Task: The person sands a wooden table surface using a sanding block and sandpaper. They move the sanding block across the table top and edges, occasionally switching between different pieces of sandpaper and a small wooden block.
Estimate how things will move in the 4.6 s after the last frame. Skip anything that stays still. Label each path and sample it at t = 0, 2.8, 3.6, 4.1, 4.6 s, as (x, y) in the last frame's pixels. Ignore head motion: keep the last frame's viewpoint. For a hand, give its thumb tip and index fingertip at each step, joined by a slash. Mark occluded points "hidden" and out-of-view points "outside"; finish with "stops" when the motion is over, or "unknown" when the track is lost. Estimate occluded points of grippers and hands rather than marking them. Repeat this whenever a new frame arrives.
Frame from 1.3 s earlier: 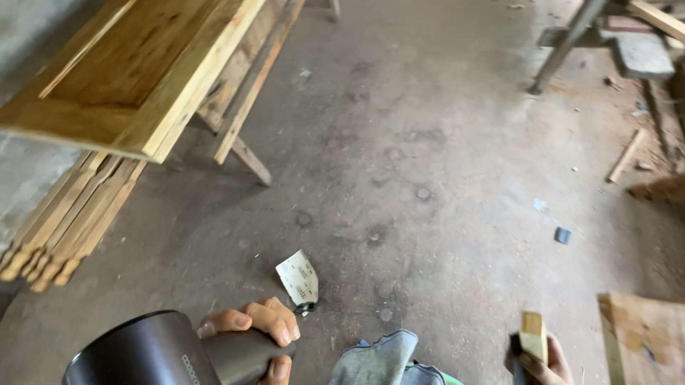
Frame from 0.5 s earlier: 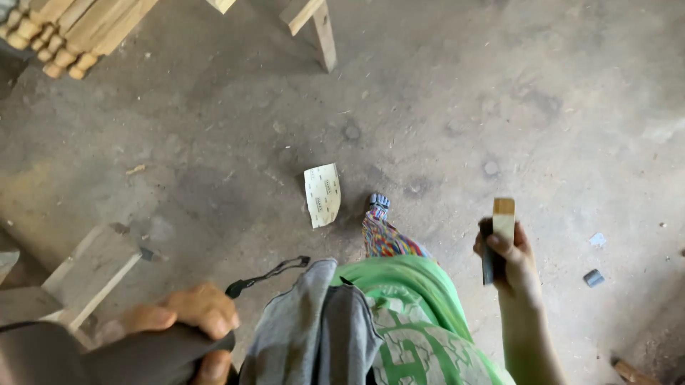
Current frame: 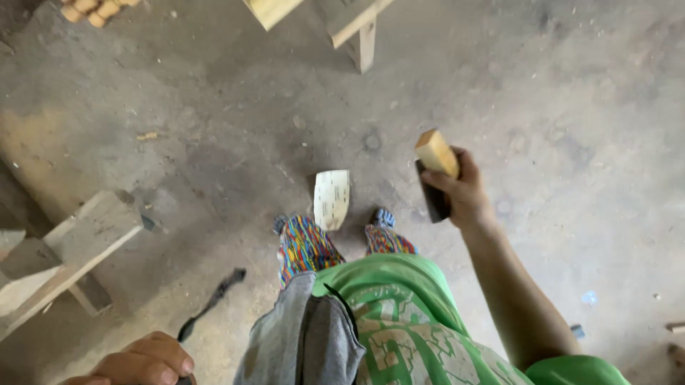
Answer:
handheld fan with wrist strap: hidden outside (0, 100) hidden hidden
small wooden block: (437, 154) outside stops
small curled sandpaper piece: (432, 195) outside stops
large black sandpaper sheet with printed back: (332, 199) (332, 199) (194, 109) (209, 128) (148, 34)
left hand: outside/(104, 377) outside (52, 127)/(67, 151) unknown
right hand: (429, 178)/(439, 152) outside (211, 108)/(231, 106) (220, 131)/(225, 126) (177, 60)/(180, 49)

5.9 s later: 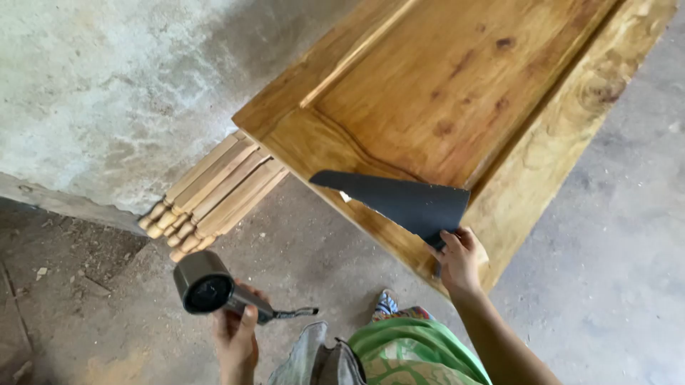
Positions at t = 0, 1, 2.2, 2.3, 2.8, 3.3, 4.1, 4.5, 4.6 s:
handheld fan with wrist strap: (212, 287) (327, 23) (346, 68) (343, 62) stops
large black sandpaper sheet with printed back: (401, 203) (515, 199) (400, 173) (399, 173) (412, 162) (414, 165) (416, 173) (416, 165) (419, 162)
left hand: (252, 308)/(237, 283) (338, 49)/(337, 34) (358, 98)/(345, 71) (350, 92)/(336, 65) (373, 156)/(362, 158) (397, 139)/(393, 123) (403, 185)/(417, 159) stops
right hand: (448, 235)/(448, 227) (493, 206)/(514, 195) (393, 185)/(389, 186) (400, 188)/(393, 184) (424, 170)/(432, 165) (440, 164)/(449, 162) (445, 166)/(452, 164) (438, 159)/(453, 145) (424, 159)/(436, 146)

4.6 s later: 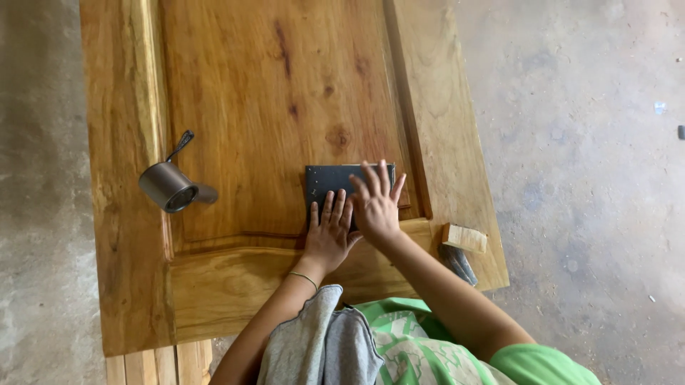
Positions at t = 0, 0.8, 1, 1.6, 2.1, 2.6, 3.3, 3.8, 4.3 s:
large black sandpaper sheet with printed back: (345, 190) (348, 195) (348, 200) (378, 333) (387, 359) (357, 370) (287, 300) (288, 270) (289, 278)
left hand: (363, 234)/(350, 201) (365, 236)/(348, 200) (357, 233)/(347, 197) (362, 251)/(347, 253) (356, 270)/(337, 286) (332, 277)/(323, 306) (220, 248)/(237, 275) (249, 249)/(233, 244) (289, 268)/(274, 252)
right hand: (355, 194)/(354, 174) (347, 225)/(351, 209) (361, 256)/(358, 228) (370, 271)/(376, 258) (374, 280)/(388, 291) (353, 284)/(356, 304) (455, 271)/(482, 258) (438, 260)/(470, 238) (461, 295)/(483, 267)

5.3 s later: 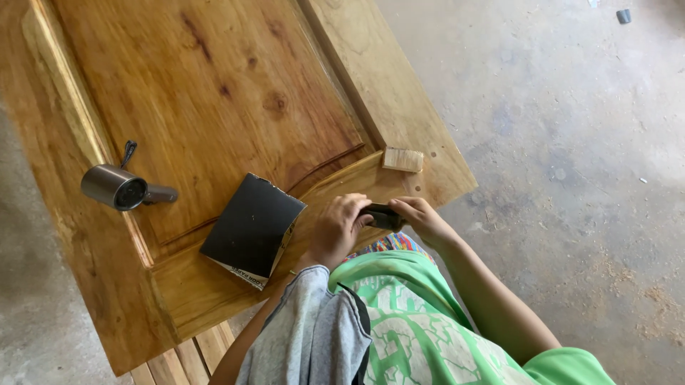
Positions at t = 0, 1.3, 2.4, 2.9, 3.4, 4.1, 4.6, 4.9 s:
small wooden block: (404, 160) (395, 161) (362, 203) (392, 202) (420, 200) hidden hidden hidden
small curled sandpaper piece: (382, 217) (374, 202) (360, 205) (355, 216) (419, 206) (406, 162) (368, 89) (411, 173)
left hand: (374, 219)/(369, 200) (378, 227)/(362, 195) (366, 226)/(355, 223) (357, 217)/(352, 213) (364, 211)/(346, 187) (366, 207)/(347, 184) stops
right hand: (393, 200)/(386, 208) (390, 180)/(397, 137) (371, 211)/(360, 198) (354, 222)/(349, 195) (408, 210)/(425, 198) (395, 169)/(407, 162) (360, 111)/(383, 105) (403, 181)/(417, 184)

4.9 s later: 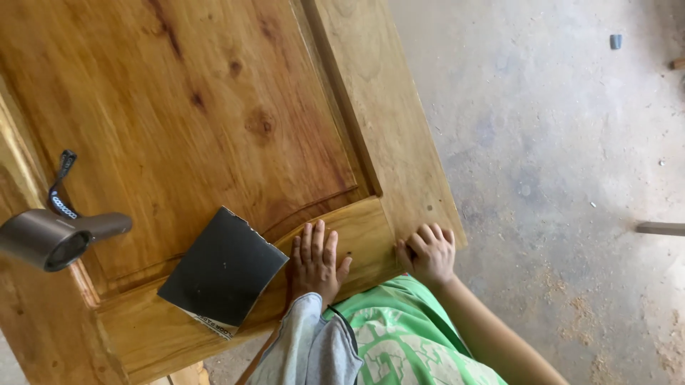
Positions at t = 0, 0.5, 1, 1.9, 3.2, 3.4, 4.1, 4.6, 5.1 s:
small wooden block: hidden hidden hidden hidden (473, 103) (520, 150) hidden hidden hidden
small curled sandpaper piece: (409, 252) (411, 238) (399, 144) (440, 234) (467, 108) (514, 157) (392, 101) (422, 170) (416, 254)
left hand: (351, 257)/(334, 231) (353, 257)/(333, 232) (353, 258)/(334, 232) (349, 255)/(333, 230) (432, 200)/(437, 168) (434, 181)/(425, 142) (396, 262)/(395, 233) (395, 259)/(393, 237) (371, 243)/(380, 236)
right hand: (393, 236)/(407, 241) (395, 220)/(408, 222) (391, 139)/(405, 143) (430, 215)/(438, 219) (479, 77)/(476, 95) (535, 124)/(525, 144) (396, 81)/(404, 91) (418, 157)/(425, 164) (399, 240)/(413, 245)

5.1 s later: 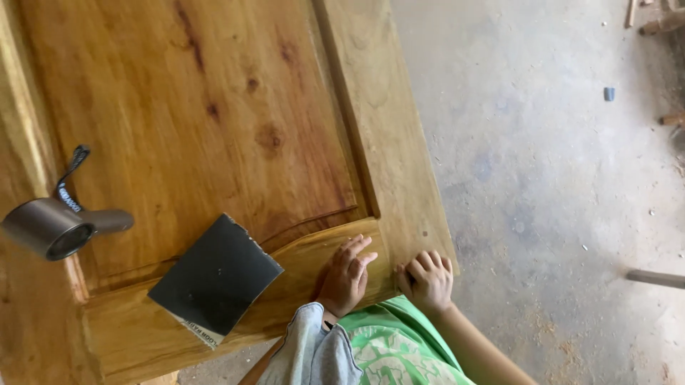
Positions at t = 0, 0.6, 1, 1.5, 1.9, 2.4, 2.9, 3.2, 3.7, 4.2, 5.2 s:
small curled sandpaper piece: (408, 277) (396, 292) (379, 146) (376, 195) (397, 283) (401, 281) (407, 184) (419, 249) (433, 275) (414, 193) (385, 228)
left hand: (365, 261)/(375, 255) (354, 258)/(355, 240) (353, 259)/(355, 241) (355, 256)/(357, 238) (354, 255)/(358, 237) (353, 255)/(357, 237) (357, 257)/(361, 242) (359, 254)/(365, 240) (360, 255)/(369, 242) (361, 256)/(370, 244) (379, 264)/(383, 246)
right hand: (393, 261)/(406, 268) (382, 271)/(395, 277) (378, 139)/(391, 145) (373, 187)/(383, 192) (387, 266)/(397, 270) (390, 261)/(403, 268) (402, 173)/(414, 179) (411, 234)/(423, 238) (422, 255)/(434, 260) (409, 182)/(418, 188) (386, 214)/(391, 214)

